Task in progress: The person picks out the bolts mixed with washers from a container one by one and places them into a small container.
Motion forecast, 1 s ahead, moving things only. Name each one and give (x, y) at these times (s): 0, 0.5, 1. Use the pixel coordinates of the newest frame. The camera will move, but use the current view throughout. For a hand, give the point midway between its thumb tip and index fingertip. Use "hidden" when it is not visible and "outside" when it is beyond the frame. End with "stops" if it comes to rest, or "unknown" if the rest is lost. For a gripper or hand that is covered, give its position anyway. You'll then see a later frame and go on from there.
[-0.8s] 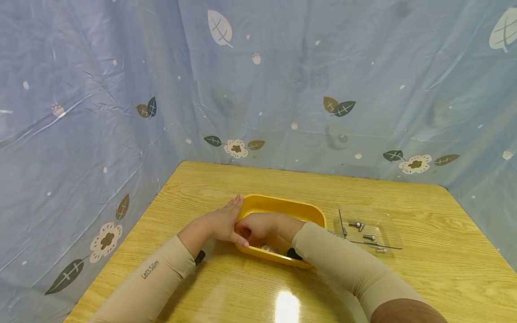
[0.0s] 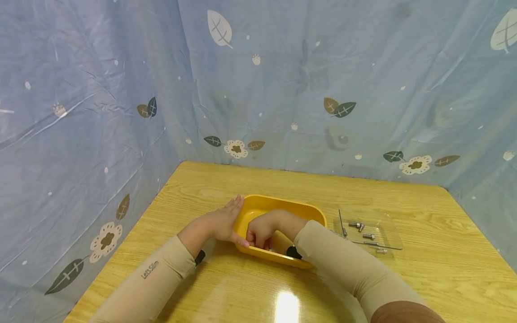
right hand: (258, 253) (263, 251) (250, 231)

